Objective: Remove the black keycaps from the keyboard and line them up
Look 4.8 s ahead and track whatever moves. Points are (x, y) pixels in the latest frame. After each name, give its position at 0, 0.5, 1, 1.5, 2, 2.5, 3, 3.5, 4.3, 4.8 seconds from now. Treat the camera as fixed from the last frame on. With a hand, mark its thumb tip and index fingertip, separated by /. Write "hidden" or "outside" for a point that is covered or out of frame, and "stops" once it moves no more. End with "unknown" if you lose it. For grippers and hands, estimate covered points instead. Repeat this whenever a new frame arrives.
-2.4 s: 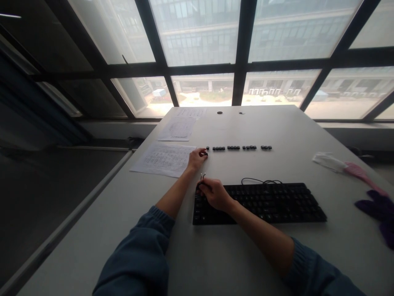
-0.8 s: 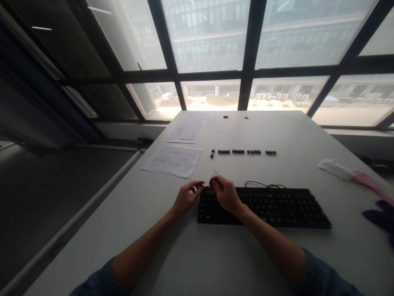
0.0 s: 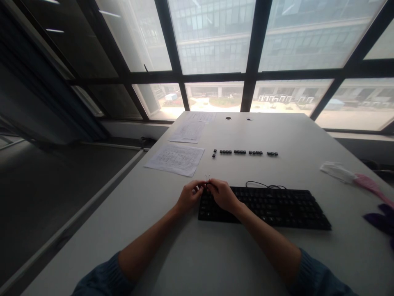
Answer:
wire keycap puller with black handle: (207, 184) (211, 184) (214, 180) (212, 182) (213, 181) (215, 179) (220, 175) (220, 174) stops
black keycap: hidden hidden hidden hidden hidden (210, 188) (207, 174) (221, 155) stops
left hand: (204, 188)/(207, 183) (210, 195)/(210, 190) (210, 193)/(212, 187) (209, 192)/(211, 190) (207, 192)/(210, 180) (208, 191)/(210, 183) (206, 176)/(206, 173) (222, 158)/(222, 157) (220, 157)/(221, 156) (219, 156)/(221, 152)
right hand: (209, 185)/(207, 192) (212, 184)/(209, 189) (214, 181)/(212, 185) (213, 184)/(210, 189) (213, 182)/(211, 187) (215, 179)/(213, 183) (220, 173)/(217, 179) stops

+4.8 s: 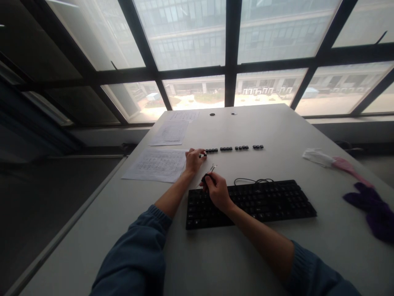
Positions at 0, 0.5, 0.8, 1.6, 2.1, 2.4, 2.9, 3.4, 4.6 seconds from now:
wire keycap puller with black handle: (207, 176) (208, 176) (208, 176) (193, 190) (208, 178) (207, 180) (211, 176) (209, 175) (215, 172)
black keycap: hidden hidden hidden hidden hidden (202, 192) (201, 186) (209, 154) (209, 156)
left hand: (205, 157)/(206, 152) (204, 157)/(206, 151) (205, 157)/(206, 151) (192, 178)/(196, 175) (196, 189)/(201, 187) (203, 193)/(204, 186) (201, 187)/(200, 184) (211, 156)/(210, 154) (198, 150)/(200, 148)
right hand: (205, 176)/(204, 182) (206, 176)/(204, 181) (207, 176)/(204, 181) (196, 194)/(196, 200) (207, 178)/(206, 185) (207, 178)/(206, 185) (210, 174)/(208, 181) (209, 175)/(207, 180) (216, 170)/(213, 176)

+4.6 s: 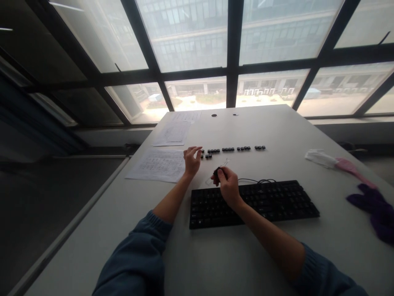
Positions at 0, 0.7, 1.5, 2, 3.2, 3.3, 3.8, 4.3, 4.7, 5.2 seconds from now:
wire keycap puller with black handle: (218, 172) (205, 188) (213, 182) (215, 179) (217, 176) (218, 175) (216, 175) (216, 176) (223, 171) (234, 172)
black keycap: hidden hidden (209, 194) (210, 191) (210, 192) (208, 186) (215, 155) (214, 155) (217, 155) (224, 155)
left hand: (200, 151)/(203, 149) (202, 189)/(206, 188) (209, 196)/(208, 186) (209, 194)/(212, 191) (208, 193)/(210, 191) (206, 187)/(206, 184) (216, 157)/(216, 156) (215, 156)/(215, 156) (216, 153)/(215, 149) (219, 149)/(217, 147)
right hand: (219, 171)/(216, 176) (207, 191)/(206, 197) (214, 182)/(212, 188) (215, 179)/(214, 186) (217, 176)/(216, 180) (217, 175)/(216, 180) (216, 177)/(215, 182) (215, 178)/(214, 182) (221, 173)/(220, 175) (232, 174)/(232, 176)

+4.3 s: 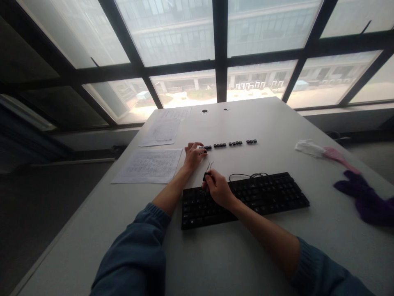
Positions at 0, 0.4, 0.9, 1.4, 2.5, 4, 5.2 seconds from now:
wire keycap puller with black handle: (207, 174) (214, 169) (226, 169) (241, 169) (263, 177) (258, 179) (261, 184)
black keyboard: (245, 199) (245, 199) (245, 199) (260, 204) (300, 209) (308, 207) (308, 207)
left hand: (206, 154)/(207, 153) (207, 150)/(206, 146) (210, 146)/(208, 144) (216, 153)/(217, 151) (236, 191)/(241, 188) (249, 195)/(248, 193) (248, 191)/(250, 188)
right hand: (206, 176)/(205, 180) (212, 170)/(211, 173) (224, 171)/(223, 173) (240, 170)/(238, 172) (263, 177)/(261, 181) (257, 182)/(255, 185) (259, 186)/(254, 189)

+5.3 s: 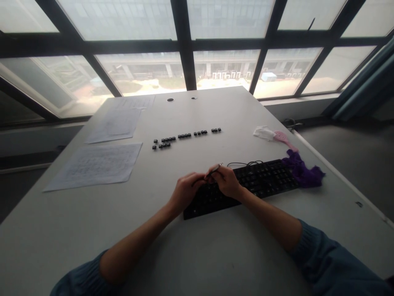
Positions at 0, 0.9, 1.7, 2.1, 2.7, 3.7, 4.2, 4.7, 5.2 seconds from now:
wire keycap puller with black handle: (212, 171) (211, 174) (210, 172) (211, 172) (217, 163) (193, 175) (194, 181) (201, 171) (203, 169)
black keyboard: (241, 186) (241, 186) (241, 186) (241, 186) (241, 186) (230, 191) stops
black keycap: (204, 178) (173, 142) stops
left hand: (204, 180)/(206, 178) (172, 144)/(173, 139) (172, 145)/(174, 144) (171, 145)/(173, 143) (173, 162)/(179, 158) (177, 186)/(184, 183) (200, 188)/(198, 187) (199, 183)/(201, 182) (195, 183)/(197, 174)
right hand: (211, 172)/(207, 177) (211, 173)/(205, 178) (210, 174)/(206, 178) (210, 174)/(206, 177) (217, 164)/(214, 168) (194, 176)/(195, 184) (197, 181)/(198, 187) (202, 173)/(201, 177) (202, 171)/(201, 176)

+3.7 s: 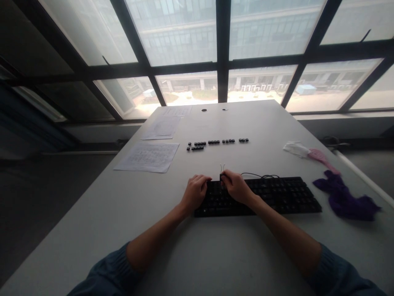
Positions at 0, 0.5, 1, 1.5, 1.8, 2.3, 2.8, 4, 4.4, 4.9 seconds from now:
wire keycap puller with black handle: (222, 176) (222, 181) (229, 174) (231, 172) (230, 173) (232, 172) (231, 172) (231, 172) (238, 167) (239, 168)
black keycap: hidden hidden hidden (225, 181) (224, 180) (219, 175) (206, 145) (205, 147) (207, 147) (210, 146)
left hand: (206, 183)/(212, 182) (225, 189)/(224, 188) (225, 185)/(227, 184) (221, 184)/(225, 176) (224, 182)/(227, 183) (220, 176)/(220, 172) (208, 147)/(208, 143) (206, 149)/(205, 143) (209, 147)/(211, 145) (229, 172)/(233, 169)
right hand: (222, 177)/(223, 184) (224, 182)/(225, 187) (230, 175)/(228, 179) (230, 173)/(228, 178) (230, 175)/(228, 179) (232, 174)/(230, 177) (230, 174)/(228, 177) (229, 175)/(227, 178) (239, 167)/(236, 171) (238, 168)/(236, 170)

